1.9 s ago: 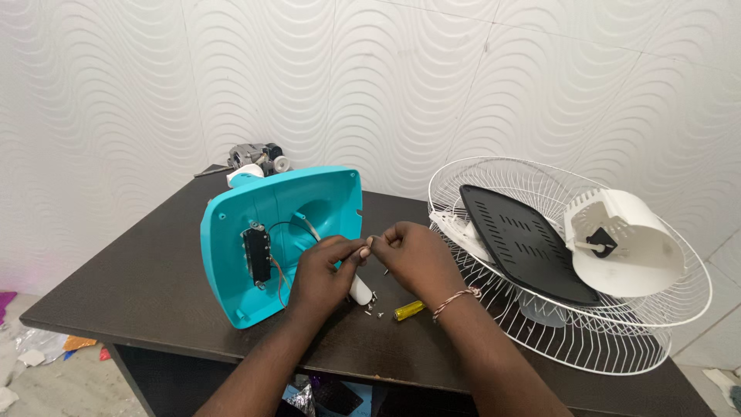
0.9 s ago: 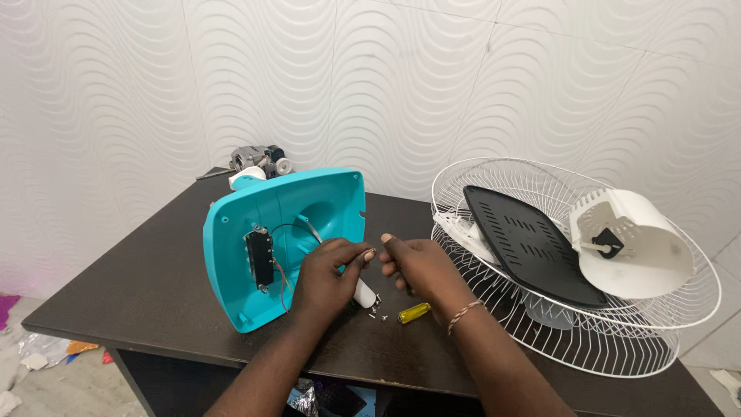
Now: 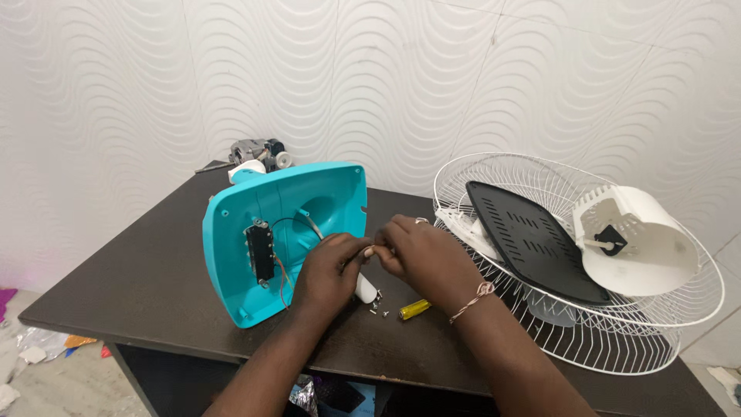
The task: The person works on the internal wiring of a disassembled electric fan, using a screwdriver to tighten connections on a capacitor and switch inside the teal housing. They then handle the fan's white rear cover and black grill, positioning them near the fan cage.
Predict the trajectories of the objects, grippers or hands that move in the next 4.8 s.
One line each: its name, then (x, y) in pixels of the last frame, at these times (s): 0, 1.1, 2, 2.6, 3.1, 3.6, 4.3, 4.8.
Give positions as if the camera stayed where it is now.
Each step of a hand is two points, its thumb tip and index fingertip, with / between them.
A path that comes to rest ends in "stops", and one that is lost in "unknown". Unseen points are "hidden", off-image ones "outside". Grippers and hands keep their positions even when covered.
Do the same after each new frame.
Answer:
right hand: (375, 254)/(388, 246) (379, 256)/(385, 248) (381, 248)/(382, 250) (399, 244)/(386, 261) (389, 242)/(386, 255) (381, 256)/(390, 250) (397, 243)/(392, 264) (382, 254)/(386, 264)

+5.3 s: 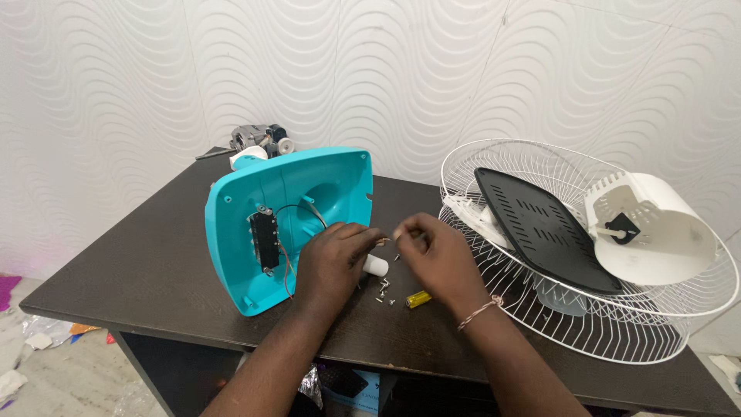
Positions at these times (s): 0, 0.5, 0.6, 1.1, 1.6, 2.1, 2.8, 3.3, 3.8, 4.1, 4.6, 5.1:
white cylindrical capacitor with wires: (375, 265) (376, 265) (375, 266) (375, 264) (376, 263) (376, 262) (375, 263) (371, 263) (368, 243) (354, 233) (353, 207) (337, 198)
left hand: (368, 252)/(379, 234) (368, 250)/(380, 232) (367, 251)/(379, 233) (367, 251)/(380, 230) (369, 249)/(379, 231) (367, 249)/(380, 231) (373, 244)/(378, 233) (369, 238)/(373, 227) (352, 238)/(347, 208) (335, 263)/(337, 233) (327, 262)/(330, 236) (319, 216)/(324, 191)
right hand: (396, 234)/(402, 236) (395, 238)/(396, 253) (395, 239)/(395, 253) (381, 248)/(397, 239) (406, 235)/(398, 252) (396, 230)/(393, 251) (396, 246)/(400, 231) (363, 274)/(371, 251) (360, 248)/(368, 232) (350, 228)/(348, 222) (371, 201)/(353, 196) (350, 191)/(334, 187)

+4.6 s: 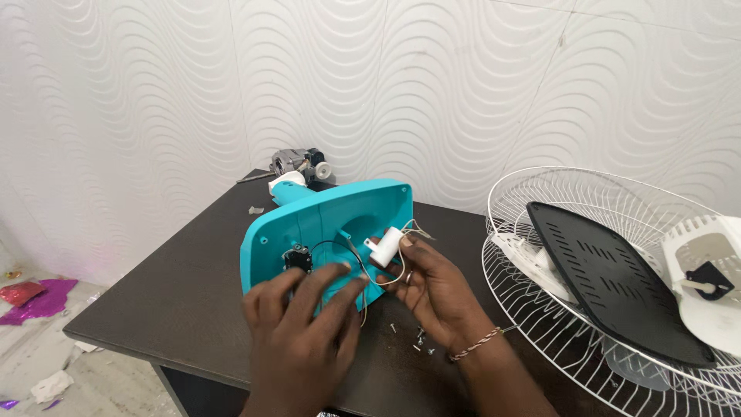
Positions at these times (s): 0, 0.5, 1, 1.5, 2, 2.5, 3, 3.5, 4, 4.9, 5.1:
white cylindrical capacitor with wires: (387, 247) (369, 236) (370, 233) (371, 236) (371, 240) (367, 240) (366, 240) (360, 244) (361, 240) (365, 233) (366, 231)
small metal screw: hidden hidden hidden hidden hidden hidden hidden hidden (399, 290) (352, 239) (352, 237)
left hand: (356, 313)/(359, 286) (349, 265)/(355, 238) (344, 255)/(345, 247) (339, 259)/(340, 249) (338, 259)/(340, 249) (338, 251)/(345, 235) (332, 242)/(350, 232) (329, 246)/(345, 235) (331, 246)/(344, 233) (331, 246)/(335, 238) (330, 247)/(332, 245)
right hand: (407, 242)/(386, 234) (384, 230)/(367, 222) (383, 233)/(370, 224) (382, 240)/(369, 231) (370, 251)/(367, 240) (369, 253)/(367, 243) (432, 273)/(429, 263) (425, 358)/(428, 355) (397, 305)/(402, 298) (354, 244)/(354, 238) (354, 245)/(355, 241)

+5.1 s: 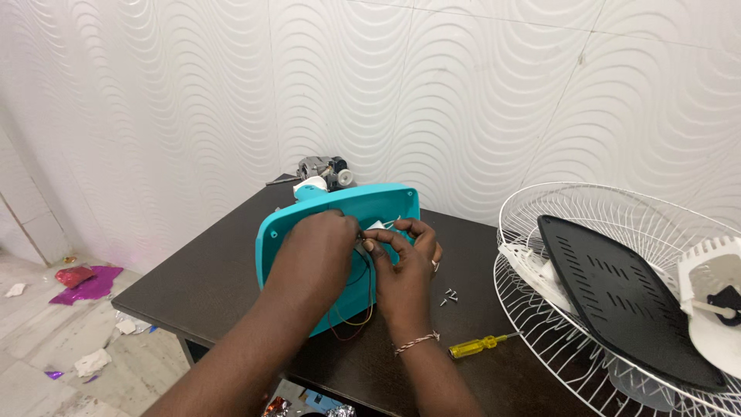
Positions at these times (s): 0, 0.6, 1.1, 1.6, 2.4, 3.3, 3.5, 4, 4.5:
white cylindrical capacitor with wires: (375, 231) (372, 237) (372, 240) (367, 248) (362, 246) (358, 246) (357, 246) (359, 253) (355, 247)
left hand: (340, 244)/(342, 242) (346, 252)/(347, 237) (353, 244)/(357, 238) (358, 237)/(358, 233) (353, 260)/(346, 233) (346, 254)/(344, 233) (343, 252)/(343, 234) (341, 249)/(346, 234) (347, 247)/(344, 239)

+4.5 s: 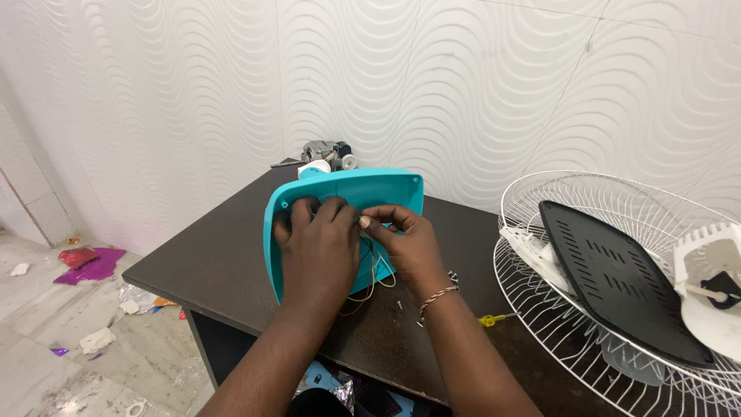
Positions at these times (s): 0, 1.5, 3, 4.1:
yellow-handled screwdriver: (491, 320) (461, 321) (392, 266) (380, 253)
right hand: (360, 222)/(363, 215) (470, 318)/(461, 311) (384, 263)/(402, 268) (375, 259)/(384, 236)

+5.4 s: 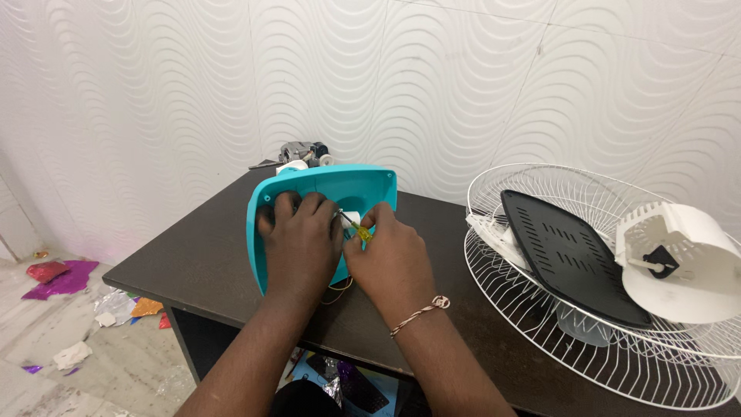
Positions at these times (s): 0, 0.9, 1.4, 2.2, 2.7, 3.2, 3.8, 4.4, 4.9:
yellow-handled screwdriver: (362, 233) (369, 228) (367, 232) (373, 227) (360, 233) (364, 215) (378, 219) (380, 222) (370, 225)
right hand: (351, 235)/(368, 223) (359, 225)/(366, 223) (354, 231)/(367, 226) (362, 226)/(372, 223) (350, 243)/(362, 230) (367, 215)/(374, 230) (361, 219)/(374, 217) stops

